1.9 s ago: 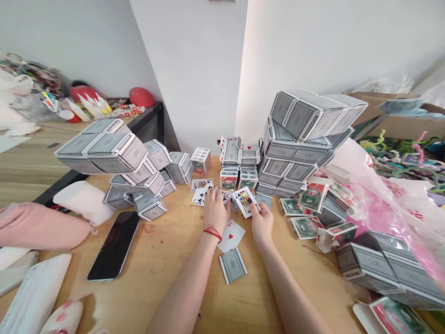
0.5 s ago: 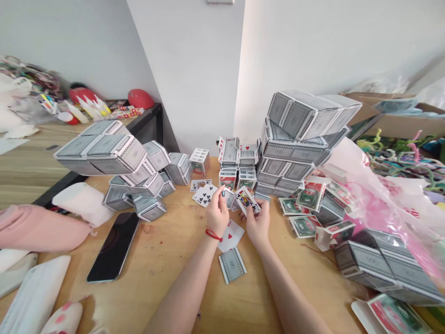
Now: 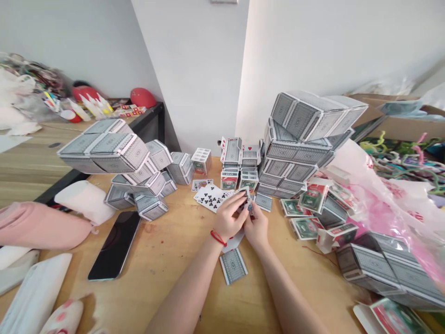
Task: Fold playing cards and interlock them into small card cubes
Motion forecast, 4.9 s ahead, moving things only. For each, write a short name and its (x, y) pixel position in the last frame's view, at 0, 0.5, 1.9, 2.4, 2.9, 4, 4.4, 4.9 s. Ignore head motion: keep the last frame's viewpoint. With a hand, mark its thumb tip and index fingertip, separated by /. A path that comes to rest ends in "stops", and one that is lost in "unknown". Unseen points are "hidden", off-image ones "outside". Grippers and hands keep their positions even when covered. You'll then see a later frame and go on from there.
jack playing card: (248, 201) (250, 205) (244, 199) (245, 202) (258, 199) (245, 199) stops
black number playing card: (244, 194) (242, 195) (233, 199) (233, 201) (238, 199) stops
left hand: (245, 209)/(249, 198) (242, 205)/(248, 193) (236, 199)/(237, 196) (239, 201)/(238, 196) (229, 196)/(233, 192) (237, 200)/(235, 192) (236, 199)/(236, 202) (233, 199)/(233, 191)
right hand: (245, 211)/(243, 201) (248, 206)/(247, 196) (247, 207)/(250, 194) (246, 206)/(247, 204) (261, 203)/(263, 203) (255, 202)/(253, 202) (253, 203)/(253, 200) (251, 205)/(252, 196)

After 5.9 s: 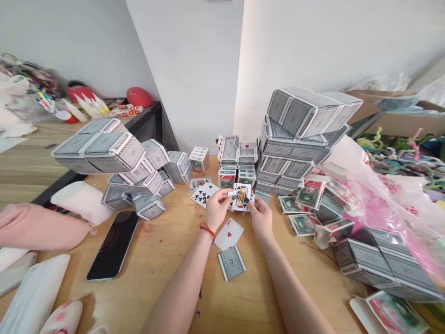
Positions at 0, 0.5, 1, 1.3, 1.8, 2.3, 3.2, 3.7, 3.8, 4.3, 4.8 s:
left hand: (233, 198)/(233, 192) (233, 199)/(232, 191) (233, 204)/(233, 191) (232, 204)/(234, 189) (233, 203)/(232, 188) (233, 203)/(233, 189) (234, 204)/(232, 192) (232, 201)/(233, 194) (233, 201)/(233, 197) (232, 202)/(232, 203) (234, 202)/(232, 207)

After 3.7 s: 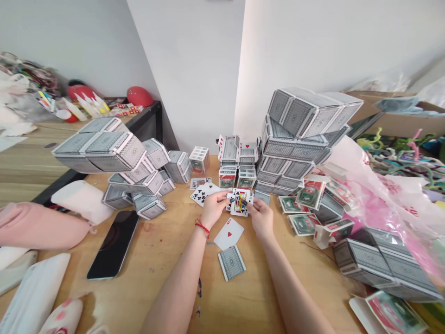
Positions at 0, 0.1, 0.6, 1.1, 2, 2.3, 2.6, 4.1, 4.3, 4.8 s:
left hand: (233, 201)/(234, 194) (233, 201)/(234, 197) (232, 201)/(233, 202) (235, 201)/(232, 206) (240, 208)/(241, 202) (241, 207)/(238, 206) (240, 205)/(237, 206) (233, 196)/(231, 208) stops
right hand: (247, 203)/(246, 198) (247, 203)/(246, 200) (245, 202)/(243, 200) (245, 203)/(243, 204) (246, 203)/(244, 204) (245, 204)/(244, 206) (245, 203)/(244, 206) (241, 203)/(240, 207) stops

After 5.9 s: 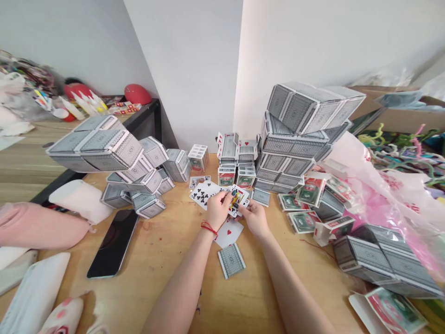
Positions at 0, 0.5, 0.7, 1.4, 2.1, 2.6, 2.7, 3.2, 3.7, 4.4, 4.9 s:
left hand: (232, 195)/(234, 201) (234, 195)/(233, 199) (233, 195)/(232, 200) (235, 196)/(233, 202) (233, 195)/(233, 198) (231, 194)/(228, 202) (230, 194)/(229, 201) (229, 194)/(229, 197) (241, 203)/(239, 208) (238, 201)/(240, 203) (239, 203)/(240, 208)
right hand: (237, 205)/(237, 203) (242, 201)/(241, 198) (241, 200)/(241, 199) (245, 198)/(243, 199) (239, 201)/(240, 207) (237, 202)/(239, 214) (237, 203)/(238, 212) (243, 203)/(239, 198) (253, 202)/(250, 199) (253, 203)/(252, 193) (253, 202)/(251, 195)

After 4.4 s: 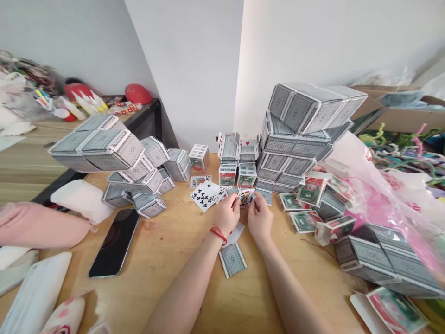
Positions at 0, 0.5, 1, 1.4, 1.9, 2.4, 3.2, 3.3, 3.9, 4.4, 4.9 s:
jack playing card: (245, 197) (247, 198) (249, 200) (249, 200) (247, 197) (246, 195) (244, 194) (244, 193) (245, 193) (242, 193) (237, 195)
left hand: (240, 200)/(241, 203) (240, 202)/(241, 208) (244, 205)/(244, 210) (244, 205)/(244, 210) (241, 203)/(242, 205) (237, 202)/(239, 201) (236, 200)/(239, 200) (236, 199)/(239, 201) (239, 202)/(242, 204) (238, 200)/(239, 201) (232, 195)/(233, 199)
right hand: (254, 203)/(253, 193) (254, 202)/(252, 195) (256, 201)/(254, 197) (256, 200)/(255, 199) (251, 202)/(248, 205) (249, 203)/(247, 204) (250, 203)/(247, 200) (251, 202)/(247, 199) (253, 202)/(252, 196) (253, 201)/(251, 196) (247, 198)/(239, 200)

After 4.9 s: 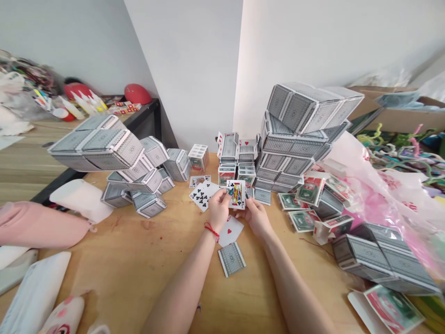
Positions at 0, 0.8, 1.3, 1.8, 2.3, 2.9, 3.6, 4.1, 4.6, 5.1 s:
left hand: (231, 194)/(232, 198) (238, 197)/(235, 205) (245, 204)/(238, 205) (241, 203)/(240, 203) (239, 200)/(240, 204) (234, 195)/(235, 191) (235, 196)/(237, 192) (234, 196)/(235, 184) stops
right hand: (246, 198)/(238, 200) (239, 204)/(234, 206) (234, 207)/(228, 216) (231, 208)/(229, 222) (230, 209)/(231, 227) (238, 201)/(240, 214) (246, 198)/(240, 200) (245, 200)/(248, 187) (245, 199)/(248, 188) (245, 199)/(245, 193)

